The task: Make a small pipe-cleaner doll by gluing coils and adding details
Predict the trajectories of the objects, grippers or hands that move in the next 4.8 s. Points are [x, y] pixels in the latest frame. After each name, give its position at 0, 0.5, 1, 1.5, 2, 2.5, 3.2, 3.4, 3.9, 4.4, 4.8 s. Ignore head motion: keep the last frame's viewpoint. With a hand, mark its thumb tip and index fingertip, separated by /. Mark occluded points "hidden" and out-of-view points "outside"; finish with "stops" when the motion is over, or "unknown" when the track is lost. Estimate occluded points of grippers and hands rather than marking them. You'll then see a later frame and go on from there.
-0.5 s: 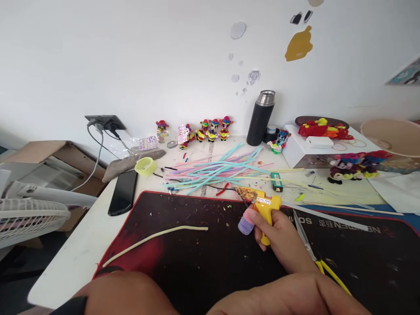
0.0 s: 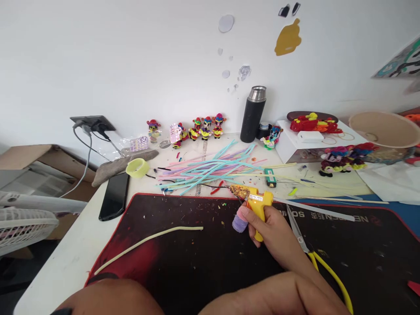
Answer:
yellow hot glue gun: [255, 202] [256, 201] [255, 200] [254, 200] [251, 202] [249, 203] [261, 197] [264, 197] [264, 198] [287, 217] [282, 223]
pink and purple pipe-cleaner coil doll body: [240, 220] [241, 220] [241, 219] [242, 222] [240, 225] [239, 225] [233, 228] [233, 221] [231, 221] [235, 217] [233, 216]
right hand: [239, 207]/[243, 218] [239, 207]/[241, 215] [240, 205]/[241, 214] [240, 205]/[242, 219] [237, 209]/[240, 223] [236, 210]/[240, 223] [249, 199]/[254, 225] [249, 198]/[256, 227] [249, 199]/[254, 224] [270, 221]/[265, 230] [267, 227]/[263, 234]

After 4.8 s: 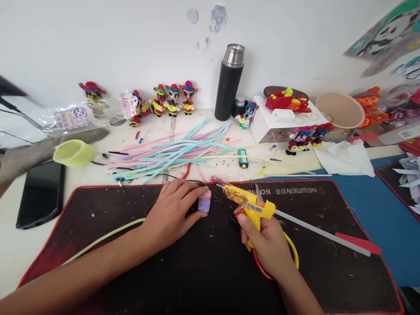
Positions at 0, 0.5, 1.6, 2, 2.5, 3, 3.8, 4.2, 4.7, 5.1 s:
yellow hot glue gun: [251, 205] [243, 217] [240, 217] stops
right hand: [237, 211]/[233, 216] [232, 224]/[240, 248] [231, 223]/[233, 241] [231, 223]/[233, 240] [230, 223]/[243, 251] [231, 222]/[243, 247] [232, 224]/[242, 250] [230, 225]/[237, 249] [231, 224]/[236, 248] [230, 224]/[240, 250]

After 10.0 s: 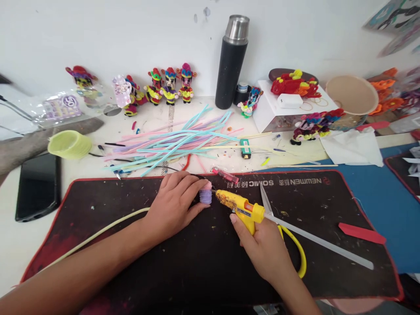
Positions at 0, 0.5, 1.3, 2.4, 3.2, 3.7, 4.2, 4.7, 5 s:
yellow hot glue gun: [240, 207] [255, 202] [234, 196] [227, 193] stops
pink and purple pipe-cleaner coil doll body: [205, 193] [198, 194] [188, 217] [189, 225] [190, 226] [192, 216] stops
left hand: [207, 200]/[207, 182] [199, 201]/[198, 182] [186, 223]/[192, 204] [190, 232]/[194, 213] [191, 232]/[194, 212] [192, 223]/[194, 205] [192, 219]/[195, 201] stops
right hand: [233, 215]/[244, 240] [244, 208]/[240, 214] [245, 204]/[246, 197] [191, 183]/[193, 185] [190, 183]/[191, 185] [202, 202]/[203, 205] [204, 212]/[205, 216] [202, 212]/[201, 215] [201, 211]/[201, 214]

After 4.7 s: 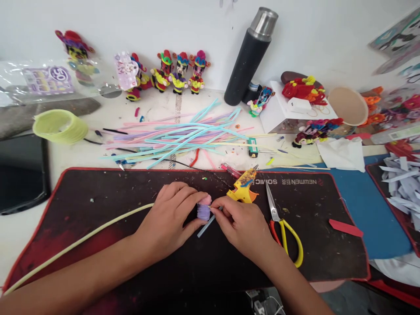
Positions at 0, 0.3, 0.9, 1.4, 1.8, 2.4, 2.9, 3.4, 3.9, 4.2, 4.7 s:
right hand: [213, 207]/[211, 210] [213, 206]/[211, 209] [213, 206]/[212, 208] [218, 210]/[212, 210] [215, 216]/[204, 210] [215, 216]/[204, 209] [215, 215]/[206, 209] [219, 214]/[209, 211] [220, 216]/[211, 211] [224, 219]/[219, 224] [251, 205]/[251, 202]

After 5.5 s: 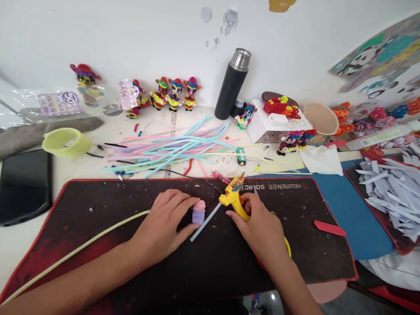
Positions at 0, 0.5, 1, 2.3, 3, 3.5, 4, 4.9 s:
yellow hot glue gun: [233, 196] [267, 197] [287, 211] [235, 228] stops
left hand: [194, 219]/[199, 202] [195, 219]/[200, 202] [198, 219]/[201, 204] [203, 216]/[204, 198] stops
right hand: [231, 207]/[241, 202] [260, 203]/[264, 203] [294, 215]/[271, 214] [226, 232]/[222, 238] stops

